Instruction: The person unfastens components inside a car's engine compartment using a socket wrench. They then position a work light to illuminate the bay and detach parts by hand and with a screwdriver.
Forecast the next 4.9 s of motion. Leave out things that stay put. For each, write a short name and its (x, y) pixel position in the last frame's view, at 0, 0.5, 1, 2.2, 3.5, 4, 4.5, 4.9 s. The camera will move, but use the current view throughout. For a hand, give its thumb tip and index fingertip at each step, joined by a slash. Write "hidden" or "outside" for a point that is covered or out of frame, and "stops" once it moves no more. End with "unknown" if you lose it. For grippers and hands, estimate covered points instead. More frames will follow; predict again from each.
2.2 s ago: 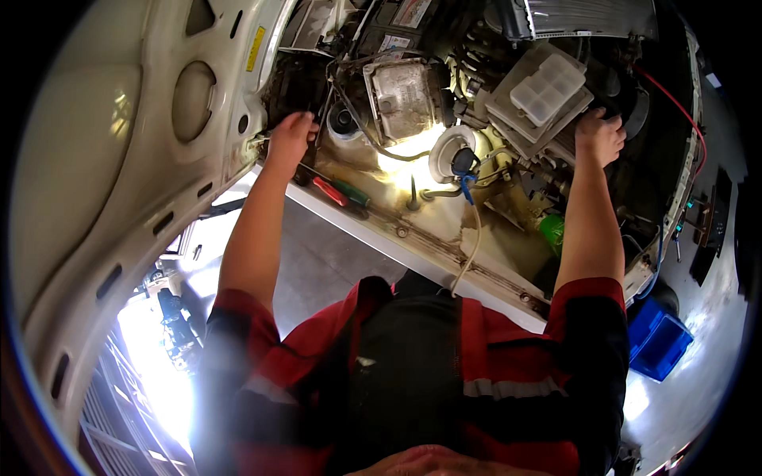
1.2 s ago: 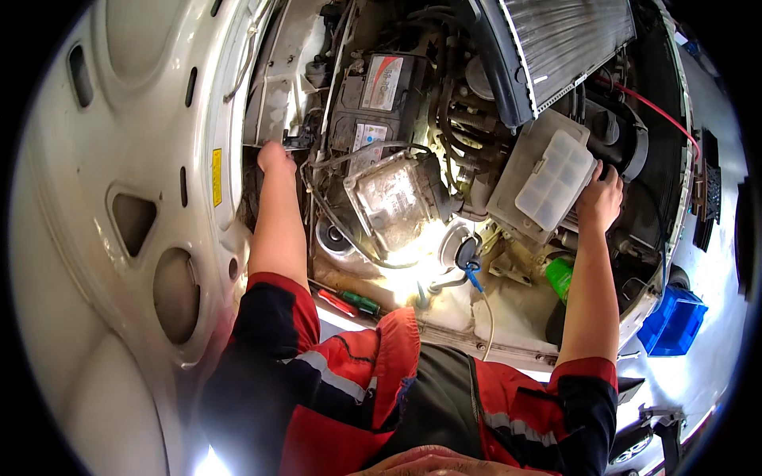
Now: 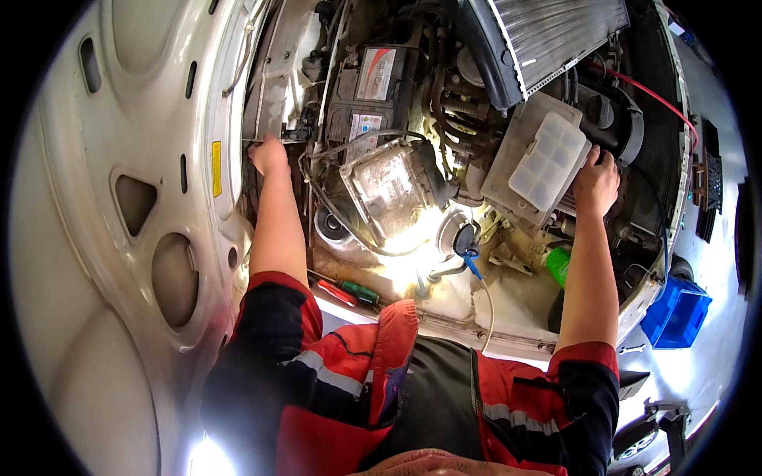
round work light with blue handle: (457, 234) (457, 234) (457, 234) (457, 234) (461, 227) (395, 214) (286, 97) (332, 80)
left hand: (267, 133)/(265, 142) (311, 131)/(312, 125) (300, 144)/(300, 134) (317, 146)/(318, 139) (321, 135)/(320, 131) (314, 138)/(314, 134) (318, 142)/(303, 132) (316, 145)/(302, 137)
right hand: (596, 147)/(605, 153) (597, 149)/(607, 155) (603, 152)/(613, 157) (604, 153)/(609, 154) (468, 246)/(473, 235) (429, 246)/(448, 190) (321, 99)/(331, 51) (336, 91)/(364, 60)

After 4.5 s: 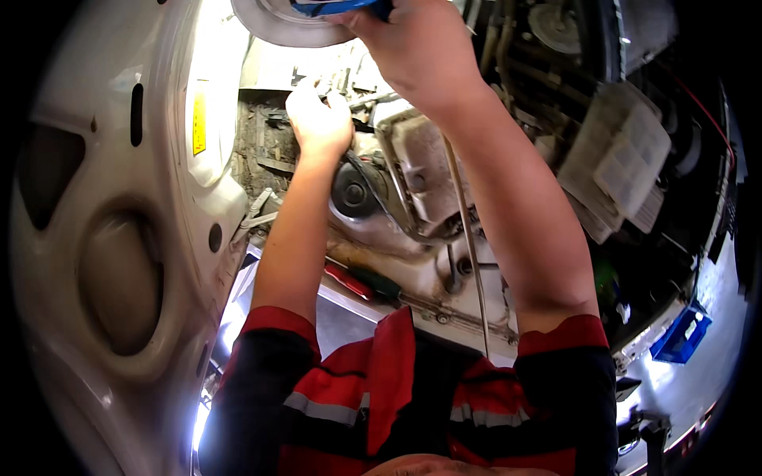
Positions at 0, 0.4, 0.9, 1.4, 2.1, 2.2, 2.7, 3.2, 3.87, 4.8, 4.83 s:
round work light with blue handle: (304, 17) (374, 1) (375, 3) outside outside outside outside outside outside outside outside
left hand: (335, 92)/(316, 79) (332, 96)/(315, 85) (285, 67)/(285, 64) (297, 111)/(300, 113) (355, 61)/(340, 58) (368, 89)/(353, 80) (365, 50)/(351, 69) (364, 47)/(350, 64) (370, 42)/(352, 65) (370, 40)/(353, 71) (365, 43)/(348, 70)
right hand: (357, 20)/outside (379, 14)/outside (389, 30)/outside (389, 29)/outside (415, 26)/(447, 2) (419, 23)/outside (410, 26)/outside (402, 30)/outside (400, 31)/outside (462, 11)/(516, 2) (461, 9)/outside

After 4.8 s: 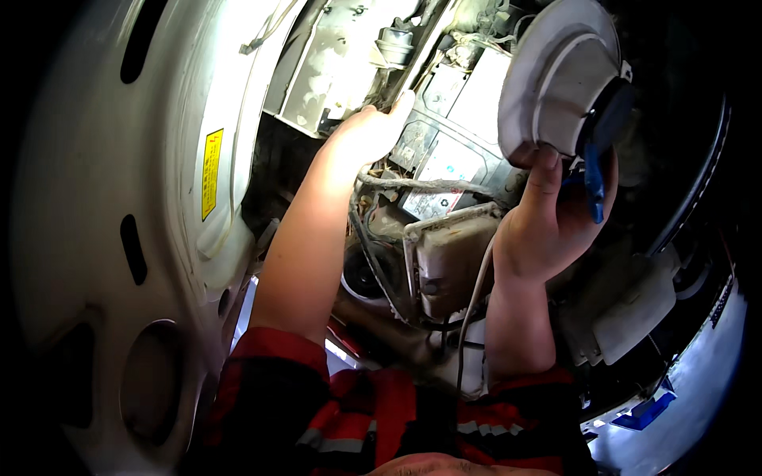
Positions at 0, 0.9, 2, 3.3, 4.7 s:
round work light with blue handle: (564, 90) (592, 99) (419, 172) (430, 215) (424, 362)
left hand: (408, 95)/(380, 113) outside outside/(385, 2) outside (319, 293)/(316, 281)
right hand: (544, 147)/(602, 135) (568, 159)/(612, 141) (452, 227)/(477, 192) (468, 271)/(483, 250) (446, 367)/(544, 380)

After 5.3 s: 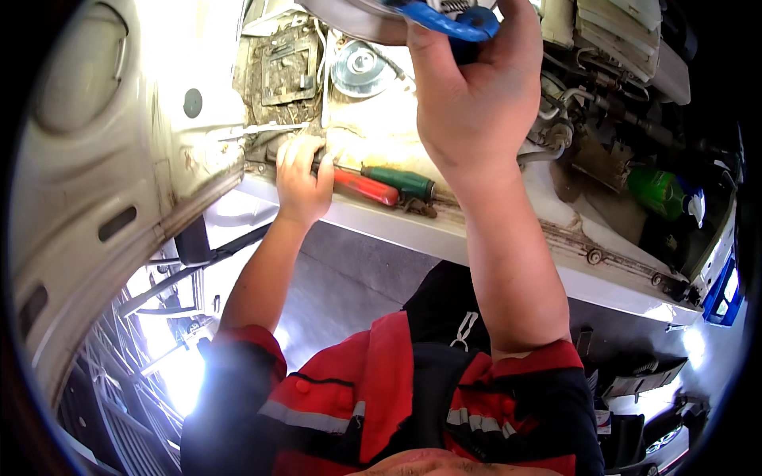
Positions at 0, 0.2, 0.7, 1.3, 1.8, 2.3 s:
round work light with blue handle: (399, 18) (372, 58) (341, 80) (308, 126) (330, 130) (332, 120)
left hand: (328, 159)/(324, 144) (328, 159)/(322, 147) (337, 157)/(330, 137) (343, 163)/(338, 154) (349, 160)/(340, 155) (352, 166)/(343, 156)
right hand: (406, 22)/outside (399, 65)/(463, 12) (379, 71)/(417, 9) (343, 112)/(307, 74) (351, 117)/(317, 103) (361, 118)/(326, 110)

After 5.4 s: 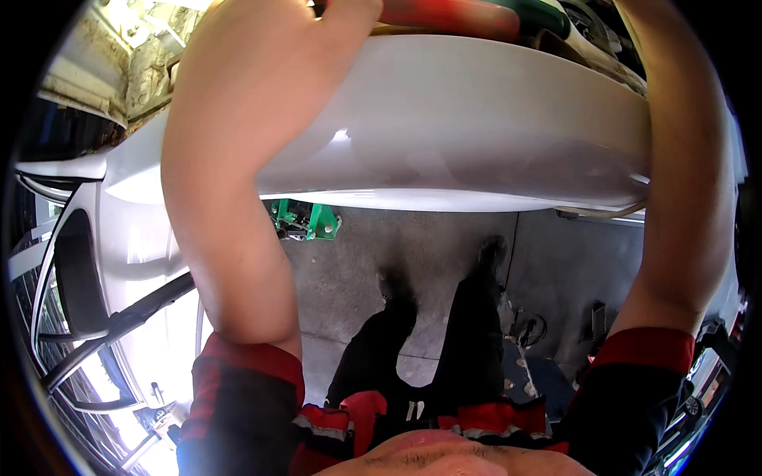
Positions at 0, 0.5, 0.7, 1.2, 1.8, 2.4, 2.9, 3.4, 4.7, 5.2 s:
left hand: outside/(326, 19) outside/(326, 53) outside/(321, 29) (378, 11)/(314, 35) (379, 20)/(323, 13) (334, 25)/(317, 4) (327, 46)/(312, 25) (439, 25)/outside (532, 48)/(502, 45) outside/(482, 9)

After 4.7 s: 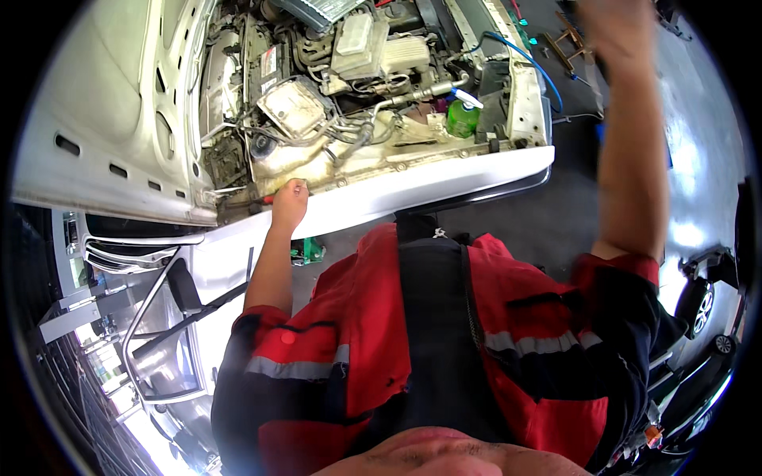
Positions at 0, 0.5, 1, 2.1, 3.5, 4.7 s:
round work light with blue handle: hidden (310, 16) (279, 98) (278, 144) (297, 191) (517, 100)
stack of translucent plastic parts boxes: (360, 45) (360, 45) (360, 45) (360, 45) (388, 48) (547, 263)
left hand: (303, 188)/(301, 186) (288, 184)/(289, 184) (330, 121)/(335, 105) (284, 161)/(301, 157) (311, 213)/(327, 212) (514, 125)/(504, 122)
right hand: outside (333, 27)/(352, 15) (329, 119)/(315, 98) (315, 141)/(311, 123) (386, 45)/(392, 54) (549, 265)/(547, 268)

